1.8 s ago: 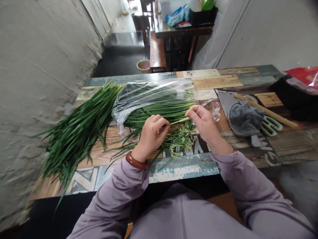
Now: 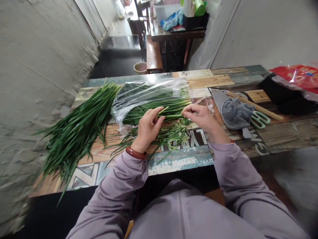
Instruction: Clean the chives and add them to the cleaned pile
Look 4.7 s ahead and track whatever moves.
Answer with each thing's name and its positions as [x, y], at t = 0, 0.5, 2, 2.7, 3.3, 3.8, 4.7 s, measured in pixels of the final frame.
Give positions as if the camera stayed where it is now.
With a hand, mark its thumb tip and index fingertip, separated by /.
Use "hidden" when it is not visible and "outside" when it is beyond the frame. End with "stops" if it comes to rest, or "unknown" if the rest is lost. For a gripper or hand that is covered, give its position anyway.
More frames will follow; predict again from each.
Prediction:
small bunch of chives: [158, 114] [163, 122] [168, 127] [171, 126] [152, 109] [156, 113] [164, 121]
left hand: [164, 117]/[164, 110] [163, 123]/[161, 126] [173, 127]/[171, 129] [171, 126]/[167, 132] [157, 113]/[157, 119] [155, 116]/[157, 112] [169, 122]/[169, 117]
right hand: [183, 113]/[182, 115] [188, 116]/[187, 118] [176, 123]/[176, 124] [174, 120]/[175, 123] [181, 117]/[177, 118] [189, 109]/[188, 107] [184, 109]/[181, 116]

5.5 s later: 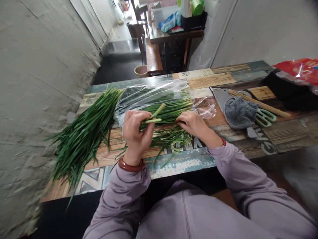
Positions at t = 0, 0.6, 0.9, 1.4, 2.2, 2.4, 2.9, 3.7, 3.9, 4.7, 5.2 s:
small bunch of chives: [151, 119] [165, 123] [160, 119] [163, 121] [167, 122] [167, 122] [168, 123] [163, 121] [164, 122] [170, 127] [168, 125]
left hand: [153, 119]/[150, 119] [170, 126]/[168, 127] [165, 118]/[166, 124] [166, 122]/[167, 125] [168, 124]/[168, 125] [168, 125]/[169, 126] [169, 126]/[169, 127] [166, 122]/[166, 125] [166, 123]/[167, 125] [169, 127]/[169, 129] [166, 126]/[168, 126]
right hand: [178, 123]/[177, 123] [178, 115]/[176, 115] [175, 112]/[175, 115] [174, 114]/[173, 113] [171, 123]/[172, 113] [172, 124]/[173, 113] [172, 124]/[173, 113] [193, 106]/[193, 104] [181, 115]/[181, 115] [174, 117]/[174, 123] [174, 119]/[175, 118]

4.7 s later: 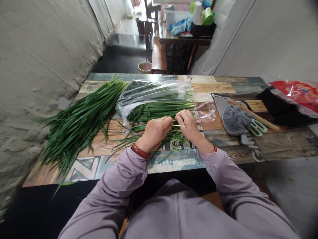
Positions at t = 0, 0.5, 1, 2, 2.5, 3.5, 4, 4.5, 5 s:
small bunch of chives: [172, 125] [170, 123] [165, 117] [167, 118] [170, 121] [157, 111] [157, 112] [159, 113] [160, 113]
left hand: [170, 124]/[170, 126] [168, 123]/[169, 124] [168, 118]/[167, 121] [168, 121]/[169, 123] [173, 125]/[171, 126] [162, 111]/[164, 113] [163, 111]/[164, 114] stops
right hand: [177, 115]/[176, 121] [178, 117]/[178, 116] [194, 107]/[188, 115] [183, 111]/[183, 109] [176, 116]/[174, 117] [171, 125]/[167, 121] [173, 122]/[168, 120] [180, 122]/[175, 120] [188, 121]/[187, 121]

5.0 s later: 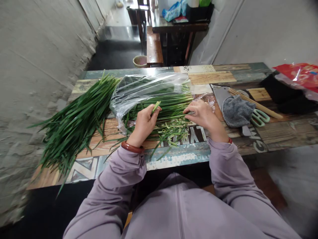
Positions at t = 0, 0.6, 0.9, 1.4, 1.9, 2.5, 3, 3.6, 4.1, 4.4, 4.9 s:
small bunch of chives: [155, 109] [160, 113] [167, 118] [166, 116] [163, 116] [164, 116] [164, 114] [163, 115] [167, 119] [159, 112] [160, 114]
left hand: [159, 109]/[161, 112] [165, 112]/[167, 116] [172, 120]/[169, 127] [170, 118]/[168, 126] [169, 117]/[166, 124] [169, 117]/[164, 123] [167, 116]/[163, 121] [167, 116]/[164, 121] [168, 122]/[168, 124] [162, 113]/[162, 118] [157, 116]/[159, 113]
right hand: [185, 116]/[184, 115] [180, 109]/[180, 113] [176, 113]/[175, 114] [173, 113]/[173, 113] [173, 113]/[171, 112] [172, 118]/[172, 111] [186, 109]/[183, 107] [181, 108]/[178, 105] [173, 115]/[172, 115] [179, 106]/[178, 107] [185, 103]/[183, 105]

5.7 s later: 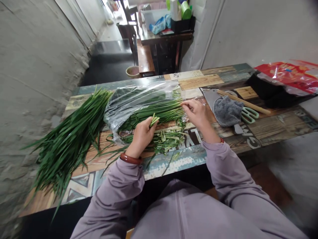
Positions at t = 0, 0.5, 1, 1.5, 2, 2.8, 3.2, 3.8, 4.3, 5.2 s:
small bunch of chives: [153, 121] [148, 119] [147, 119] [152, 120] [150, 119] [150, 113] [156, 115] [164, 120] stops
left hand: [157, 122]/[158, 126] [152, 118]/[155, 121] [150, 118]/[152, 120] [156, 120]/[158, 124] [153, 121]/[156, 119] [154, 110]/[157, 109] [160, 113]/[162, 111] [167, 120]/[168, 125] [166, 122]/[165, 124] [161, 123]/[165, 121]
right hand: [183, 107]/[180, 108] [175, 142]/[169, 123] [158, 137]/[156, 130] [187, 110]/[182, 109] [182, 104]/[180, 102] [184, 102]/[183, 105] [182, 106]/[179, 107] [174, 112]/[173, 111] [174, 119]/[170, 112] [172, 115]/[171, 116]

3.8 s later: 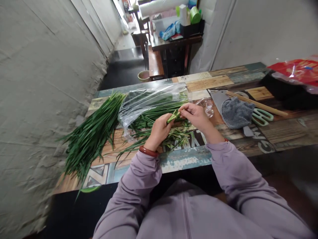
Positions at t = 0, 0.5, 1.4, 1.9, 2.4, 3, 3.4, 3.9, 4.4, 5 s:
small bunch of chives: [170, 119] [172, 119] [172, 120] [166, 116] [161, 116] [161, 117] [168, 120] [166, 117] [168, 118] [173, 123]
left hand: [174, 119]/[174, 125] [172, 121]/[172, 123] [168, 123]/[172, 121] [167, 117]/[167, 117] [165, 113]/[167, 118] [164, 114]/[167, 114] [172, 119]/[173, 120] [170, 117]/[170, 122] [171, 118]/[170, 124] [172, 125]/[176, 123]
right hand: [180, 111]/[179, 111] [180, 118]/[176, 112] [178, 114]/[177, 116] [196, 97]/[192, 105] [188, 108]/[186, 107] [186, 106]/[185, 109] [182, 109]/[183, 115] [178, 115]/[177, 111] [190, 101]/[187, 109] [176, 117]/[177, 119]

